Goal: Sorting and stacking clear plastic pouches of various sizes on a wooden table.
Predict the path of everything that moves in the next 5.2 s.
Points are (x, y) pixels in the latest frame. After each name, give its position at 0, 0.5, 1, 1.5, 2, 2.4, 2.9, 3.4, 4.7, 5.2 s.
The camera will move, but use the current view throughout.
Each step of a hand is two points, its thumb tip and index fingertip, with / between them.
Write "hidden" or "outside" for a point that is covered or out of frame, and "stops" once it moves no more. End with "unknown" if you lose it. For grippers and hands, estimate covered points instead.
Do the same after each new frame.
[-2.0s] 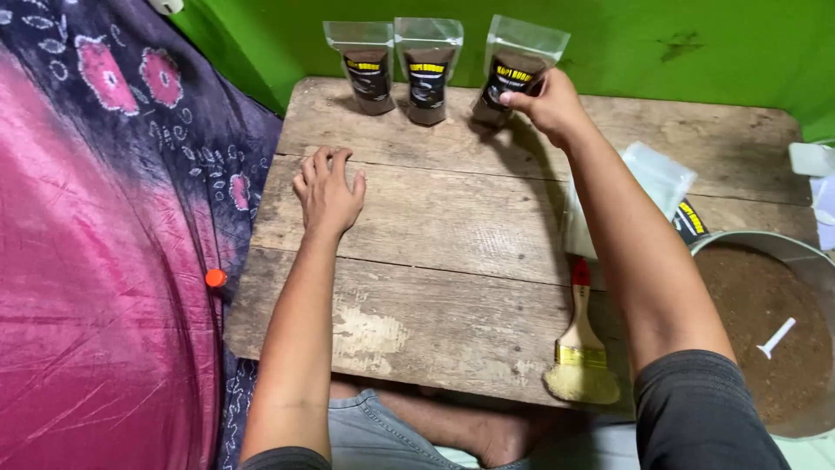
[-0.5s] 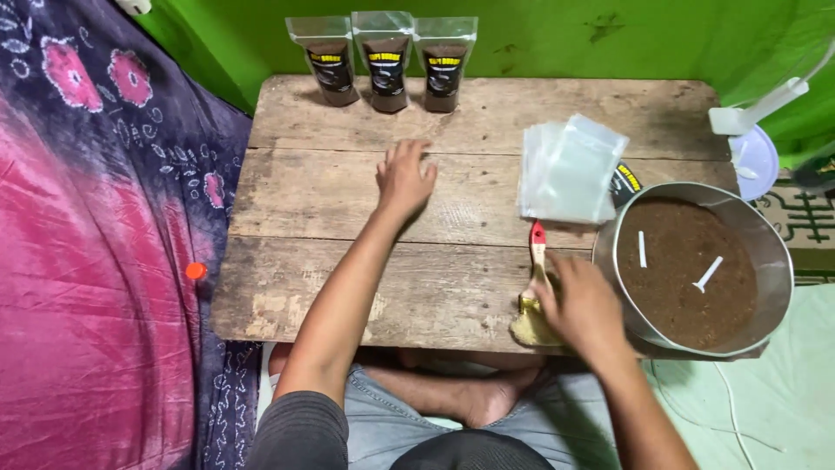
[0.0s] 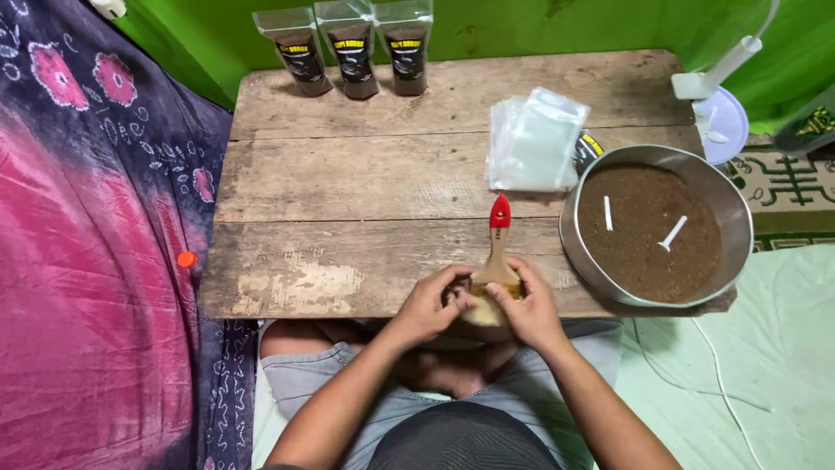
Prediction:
paintbrush with red-tipped handle: (496, 272) outside (525, 454) (583, 403) (534, 276) (512, 261) (518, 243) stops
stack of black labels: (588, 149) (588, 149) (588, 149) (588, 149) (588, 149) (588, 149) (588, 149) (552, 130) (550, 129) (559, 125)
stack of clear plastic pouches: (536, 144) (536, 144) (536, 144) (536, 144) (524, 135) (520, 134) (517, 133) stops
left hand: (465, 297)/(477, 275) (401, 245)/(404, 240) (405, 253)/(407, 246) (435, 201)/(438, 193) (517, 129)/(478, 101) (496, 121)/(468, 105) (491, 126)/(466, 113) (507, 154)/(503, 138) (478, 135)/(470, 120) (476, 136)/(470, 120)
right hand: (485, 287)/(497, 261) outside (540, 462)/(532, 455) (568, 391)/(584, 378) (536, 297)/(555, 257) (527, 280)/(525, 261) (502, 291)/(501, 270) (566, 125)/(568, 110) (550, 142)/(562, 126) (562, 131)/(576, 108)

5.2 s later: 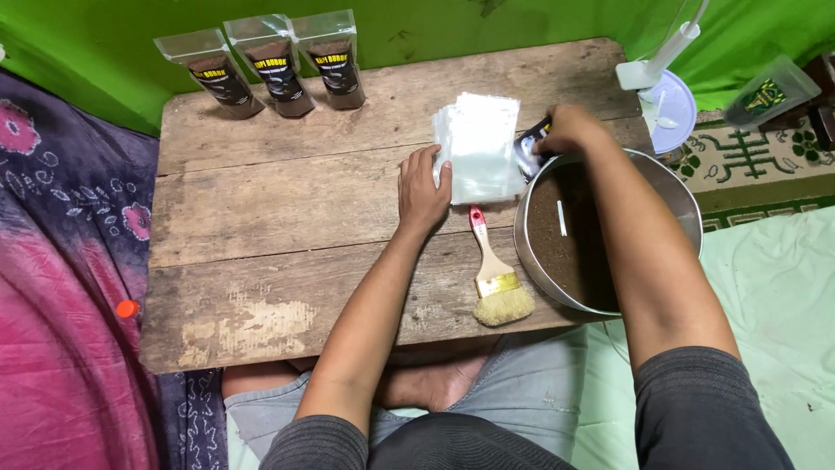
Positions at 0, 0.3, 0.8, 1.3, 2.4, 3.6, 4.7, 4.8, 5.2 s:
stack of black labels: (532, 144) (525, 149) (549, 107) (456, 247) (391, 325) (395, 303) stops
left hand: (447, 165)/(440, 148) (446, 167)/(440, 150) (441, 168)/(434, 149) (440, 267)/(428, 231) (367, 334)/(377, 315) (374, 326)/(379, 309) (376, 337)/(369, 324) (371, 341)/(367, 328) (361, 330)/(362, 324)
right hand: (535, 151)/(548, 125) (521, 165)/(540, 130) (548, 113)/(567, 79) (451, 251)/(472, 232) (411, 334)/(392, 298) (408, 323)/(412, 277) (415, 308)/(415, 300) stops

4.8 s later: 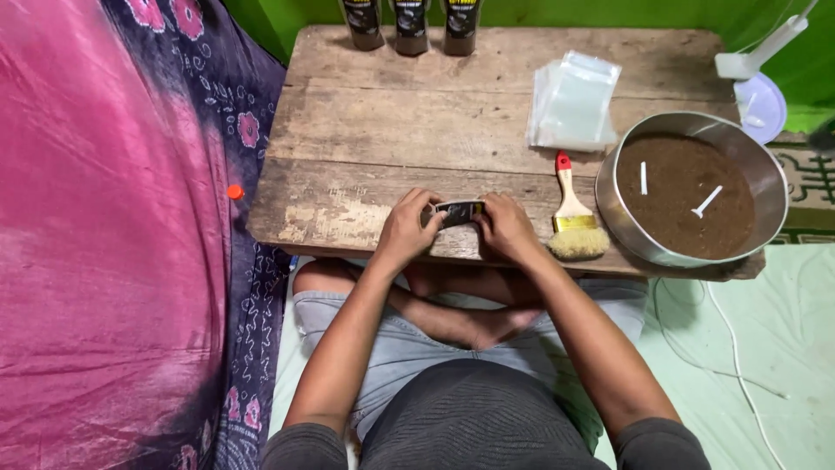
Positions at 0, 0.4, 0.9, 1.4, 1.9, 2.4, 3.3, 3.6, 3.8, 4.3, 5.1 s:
paintbrush with red-tipped handle: (571, 211) (571, 211) (571, 211) (571, 211) (571, 211) (571, 211) (571, 211) (567, 196) (493, 207) (345, 97) (341, 100)
stack of black labels: (457, 213) (459, 211) (388, 124) (324, 96) (320, 102) (320, 94) (315, 99) (307, 95) stops
left hand: (443, 218)/(443, 205) (437, 206)/(438, 202) (358, 124)/(359, 117) (302, 98)/(301, 97) (301, 107)/(295, 108) (330, 99)/(302, 74) (326, 94)/(284, 68) (299, 112)/(267, 86) (323, 162)/(305, 137) (303, 173)/(279, 153) (417, 175)/(405, 147)
right hand: (479, 220)/(481, 211) (478, 214)/(481, 208) (457, 196)/(457, 184) (454, 194)/(449, 183) (453, 196)/(448, 183) (455, 194)/(449, 183) (484, 204)/(477, 194) (544, 227)/(560, 199) (492, 231)/(495, 197) (351, 112)/(333, 89) (515, 221)/(512, 194)

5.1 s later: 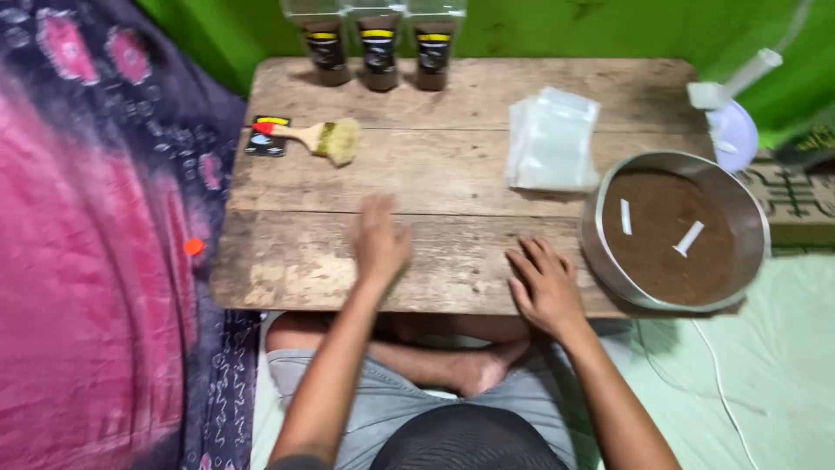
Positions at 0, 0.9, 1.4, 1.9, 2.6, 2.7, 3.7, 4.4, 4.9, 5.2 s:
stack of clear plastic pouches: (553, 141) (576, 143) (536, 171) (413, 239) (418, 244) (421, 243) (478, 267) (471, 268) (471, 265) (463, 268)
round metal pan of ground coffee: (675, 232) (675, 232) (675, 232) (699, 240) (607, 142) stops
left hand: (406, 228)/(393, 200) (561, 141)/(532, 130) (525, 179)/(500, 166) (398, 246)/(383, 230) (411, 250)/(390, 233) (416, 249)/(392, 230) (466, 272)/(437, 235) (409, 259)/(404, 253) (408, 259)/(400, 238) (437, 271)/(419, 243)
right hand: (510, 279)/(505, 251) (570, 142)/(595, 140) (541, 167)/(557, 169) (751, 288)/(813, 270) (663, 179)/(710, 156) (609, 228)/(620, 204) (497, 274)/(493, 252) (513, 278)/(505, 272) (509, 276)/(500, 269) (499, 277)/(490, 257)

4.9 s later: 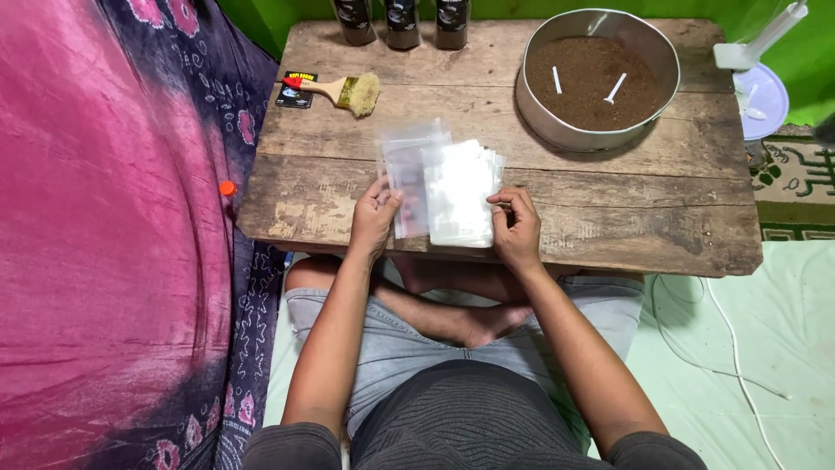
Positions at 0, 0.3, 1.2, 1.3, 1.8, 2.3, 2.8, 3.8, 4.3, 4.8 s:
stack of clear plastic pouches: (458, 192) (451, 197) (452, 195) (455, 199) (472, 200) (478, 196) (478, 179) (485, 161) (511, 178) (496, 185)
left hand: (402, 194)/(395, 175) (430, 207)/(414, 184) (446, 208)/(419, 183) (449, 209)/(425, 185) (453, 193)/(442, 187) (455, 203)/(445, 189) (452, 193)/(437, 177) (463, 209)/(452, 183) (472, 205)/(448, 164) (482, 216)/(467, 171)
right hand: (496, 208)/(487, 201) (487, 210)/(479, 190) (479, 218)/(482, 184) (478, 219)/(488, 185) (489, 204)/(486, 197) (499, 200)/(500, 190) (500, 188)/(501, 176) (486, 181)/(515, 157) (527, 187)/(521, 177) (499, 208)/(516, 169)

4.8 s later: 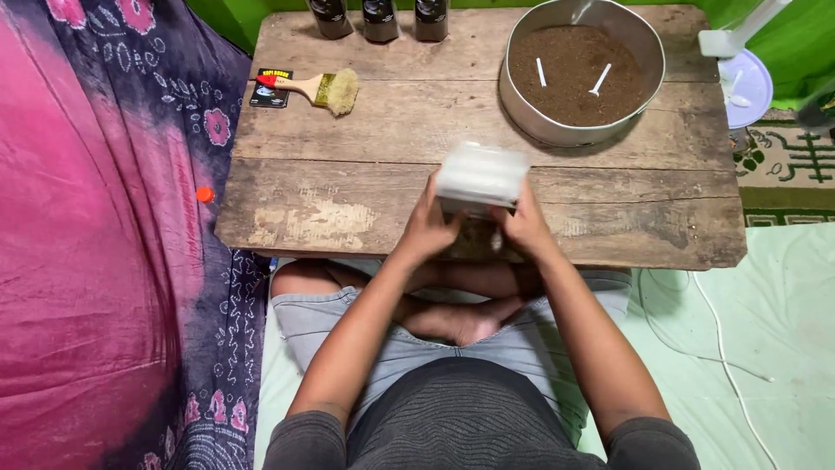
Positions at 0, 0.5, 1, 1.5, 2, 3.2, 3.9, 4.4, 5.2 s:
stack of clear plastic pouches: (480, 183) (485, 158) (488, 149) (507, 177) (480, 173) (477, 193) (487, 189) stops
small bunch of clear plastic pouches: hidden hidden hidden hidden hidden hidden (450, 228) (481, 270) (477, 272)
left hand: (468, 214)/(451, 169) (469, 201)/(448, 166) (465, 209)/(456, 193) (459, 199)/(445, 165) (447, 205)/(435, 160) (459, 199)/(441, 181) (445, 245)/(426, 227) (447, 277)/(436, 242) (441, 274)/(428, 264)
right hand: (485, 206)/(500, 165) (492, 196)/(495, 178) (487, 190)/(515, 158) (503, 197)/(511, 184) (479, 197)/(500, 158) (519, 210)/(504, 193) (535, 241)/(527, 200) (490, 288)/(481, 273) (479, 287)/(479, 277)

